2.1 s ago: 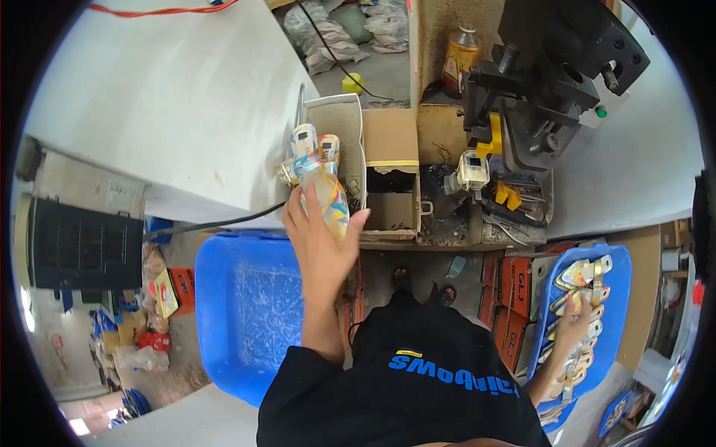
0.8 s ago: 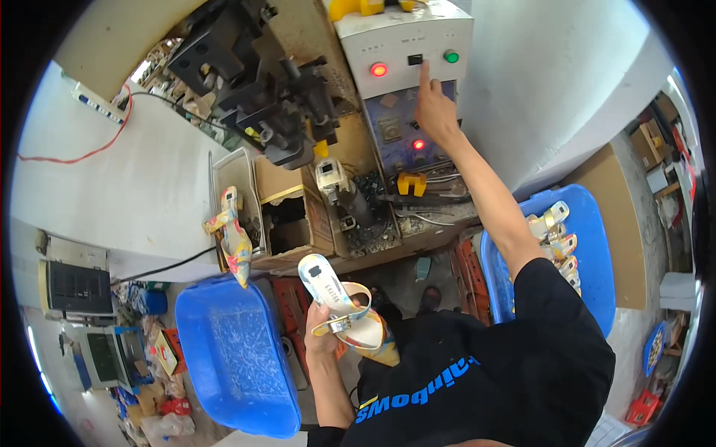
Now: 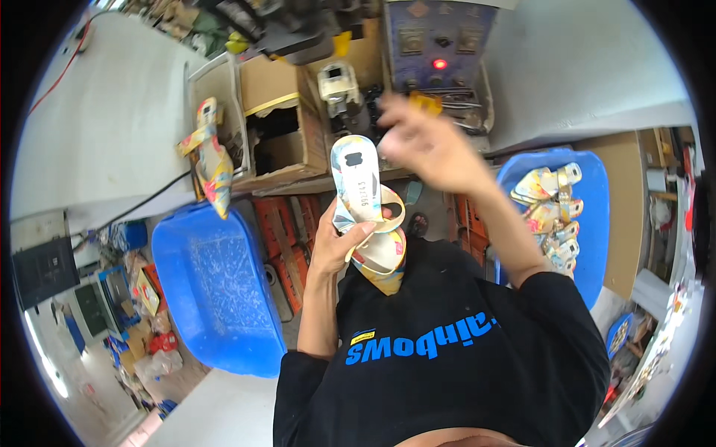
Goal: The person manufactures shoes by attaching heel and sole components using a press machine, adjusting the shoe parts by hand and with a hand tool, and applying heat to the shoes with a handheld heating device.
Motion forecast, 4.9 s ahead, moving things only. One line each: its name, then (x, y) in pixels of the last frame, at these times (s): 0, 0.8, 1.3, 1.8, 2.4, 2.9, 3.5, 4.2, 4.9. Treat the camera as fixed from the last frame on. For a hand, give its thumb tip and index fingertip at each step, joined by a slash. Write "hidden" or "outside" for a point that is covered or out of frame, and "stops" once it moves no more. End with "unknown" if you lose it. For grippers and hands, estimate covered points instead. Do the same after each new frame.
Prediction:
floral pointed slingback shoe: (369, 215) (370, 222) (417, 202) (440, 193) stops
black handheld power tool: (440, 125) (429, 124) (466, 105) (479, 151) (465, 151) stops
left hand: (373, 225)/(371, 191) (359, 202)/(365, 195) (410, 177)/(418, 169) (431, 169)/(440, 167) (426, 167)/(440, 165) (429, 167)/(441, 162) stops
right hand: (386, 149)/(381, 118) (437, 133)/(445, 117) (494, 130)/(497, 112) (488, 162)/(474, 137) (482, 161)/(466, 137) (482, 160)/(467, 134) (477, 159)/(469, 134) stops

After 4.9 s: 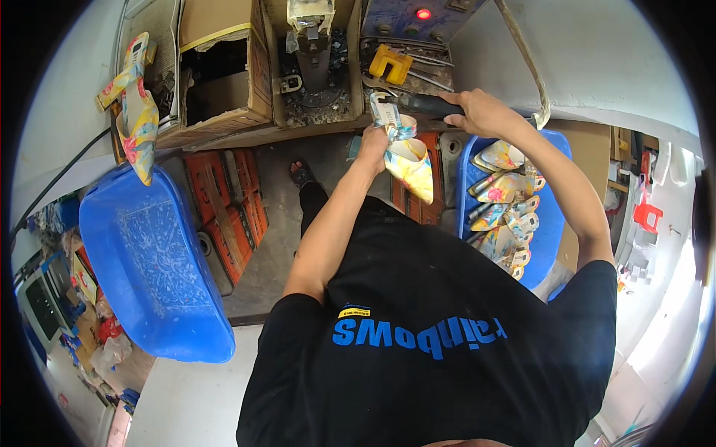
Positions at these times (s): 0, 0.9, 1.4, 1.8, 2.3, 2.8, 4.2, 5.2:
right hand: (449, 117)/(441, 91) (451, 122)/(441, 94) (454, 129)/(442, 98) (456, 130)/(443, 98) (455, 130)/(442, 98) (458, 129)/(443, 97) (450, 125)/(436, 93) (453, 123)/(443, 92)

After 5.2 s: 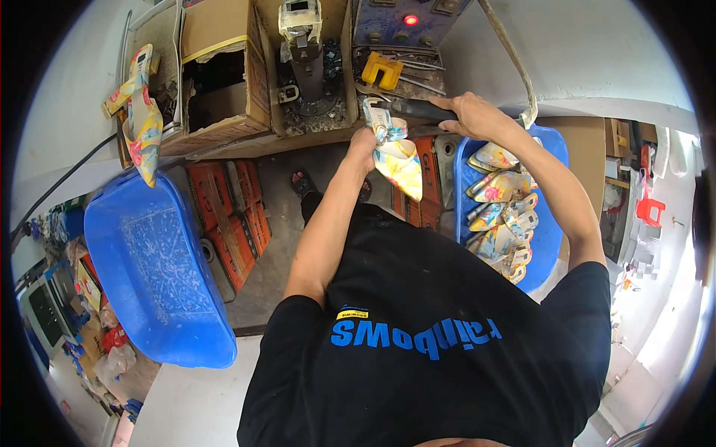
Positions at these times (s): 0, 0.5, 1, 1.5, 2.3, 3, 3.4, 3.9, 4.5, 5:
floral pointed slingback shoe: (393, 150) (392, 150) (393, 150) (393, 150) (395, 150) (393, 149) (393, 149) (394, 149) (389, 147) (361, 187)
black handheld power tool: (428, 111) (426, 111) (427, 111) (426, 113) (426, 113) (427, 113) (426, 112) (428, 114) (427, 114) (412, 64)
left hand: (383, 127)/(394, 124) (381, 126)/(393, 124) (382, 126)/(395, 123) (381, 125)/(394, 123) (383, 124)/(395, 122) (381, 124)/(393, 121) (380, 123)/(392, 123) (380, 124)/(394, 123) (380, 124)/(392, 123) (353, 159)/(359, 145)
right hand: (444, 123)/(433, 94) (445, 126)/(434, 99) (443, 126)/(433, 98) (447, 129)/(431, 98) (449, 130)/(431, 98) (448, 130)/(431, 98) (448, 130)/(431, 98) (449, 131)/(432, 99) (448, 131)/(432, 99) (424, 78)/(426, 54)

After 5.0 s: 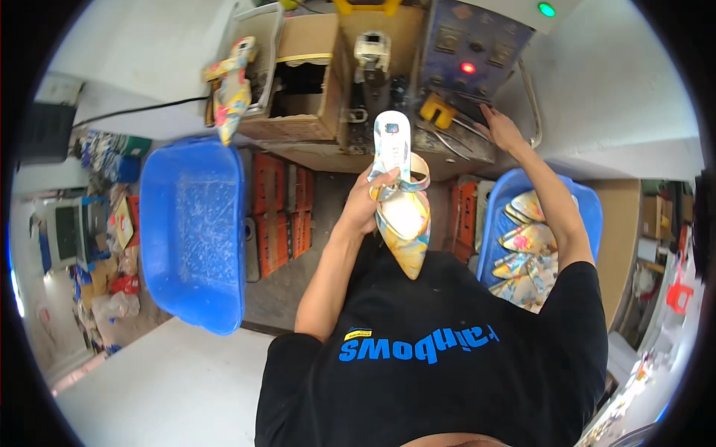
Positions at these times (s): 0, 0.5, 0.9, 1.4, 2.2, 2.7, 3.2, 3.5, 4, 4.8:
floral pointed slingback shoe: (399, 199) (299, 218) (224, 209) (224, 214) (272, 213) (303, 168) (301, 152) (312, 163) (312, 161) (318, 152)
black handheld power tool: (468, 110) (460, 96) stops
long screwdriver with amber handle: hidden (210, 110) (210, 110) (222, 92) (174, 127) (337, 177) (358, 223) (357, 234) (353, 236) (353, 225)
left hand: (398, 172)/(406, 164) (286, 205)/(294, 193) (213, 202)/(222, 189) (211, 210)/(218, 196) (246, 181)/(250, 163) (295, 155)/(292, 124) (291, 130)/(290, 121) (302, 141)/(303, 132) (302, 137)/(303, 127) (309, 133)/(308, 120)
right hand: (477, 125)/(482, 104) (465, 117)/(472, 102) (219, 107)/(225, 89) (222, 101)/(229, 77) (168, 148)/(171, 136) (318, 255)/(327, 187) (359, 280)/(372, 239) (367, 285)/(372, 259) (371, 278)/(374, 253) (368, 261)/(369, 243)

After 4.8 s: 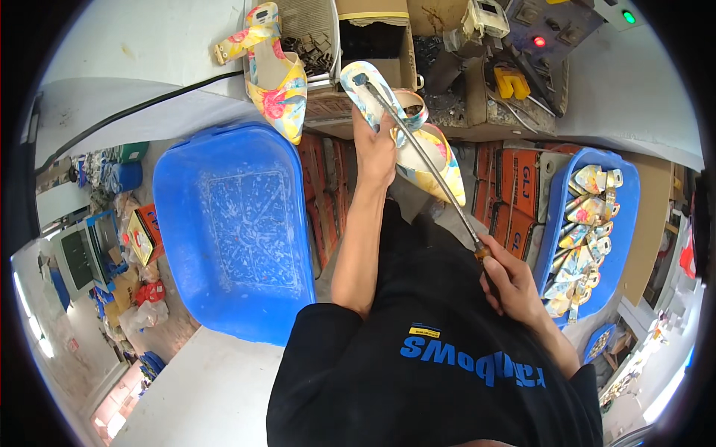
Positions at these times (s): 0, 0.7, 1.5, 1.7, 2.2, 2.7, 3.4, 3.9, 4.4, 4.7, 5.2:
floral pointed slingback shoe: (405, 134) (404, 131) (416, 95) (402, 68) (414, 82) (393, 69) (260, 191) (357, 171) (527, 153) (490, 80) (487, 79)
long screwdriver with amber handle: (464, 221) (459, 216) (468, 172) (476, 150) (478, 108) (460, 99) (307, 32) (303, 37) (300, 43) stops
left hand: (392, 110)/(385, 93) (392, 102)/(387, 91) (415, 61)/(402, 42) (412, 30)/(393, 10) (429, 39)/(400, 9) (392, 24)/(385, 10) (235, 184)/(239, 125) (306, 164)/(338, 89) (506, 115)/(504, 116) outside outside/(488, 2)
right hand: (490, 262)/(480, 238) (485, 248)/(469, 228) (487, 208)/(473, 190) (496, 173)/(462, 172) (488, 131)/(466, 131) (457, 127)/(456, 109) (318, 65)/(329, 34) (429, 125)/(370, 158) (534, 165)/(535, 131) (490, 78)/(528, 62) (477, 75)/(525, 65)

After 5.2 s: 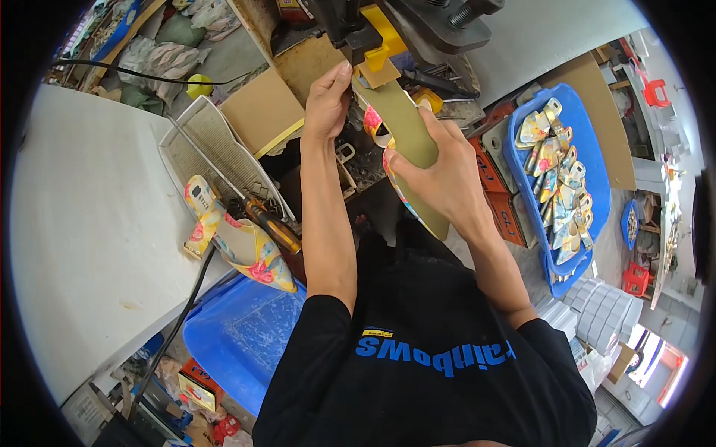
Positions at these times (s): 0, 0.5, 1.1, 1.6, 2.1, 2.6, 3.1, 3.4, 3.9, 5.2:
floral pointed slingback shoe: (403, 143) (400, 141) (398, 142) (405, 144) (403, 145) (401, 143) (402, 141) (400, 142) (429, 160) (551, 178)
left hand: (345, 64)/(363, 58) (343, 68)/(358, 62) (344, 66)/(359, 59) (342, 69)/(356, 63) (338, 62)/(356, 60) (339, 66)/(354, 63) (340, 64)/(358, 61) (338, 64)/(353, 61) (302, 104)/(318, 95) (476, 214)/(471, 197)
right hand: (395, 156)/(426, 109) (393, 161)/(428, 111) (392, 160)/(426, 110) (397, 157)/(423, 111) (388, 175)/(428, 109) (388, 170)/(425, 107) (390, 172)/(427, 108) (388, 170)/(422, 104) (430, 201)/(447, 135) (542, 179)/(565, 178)

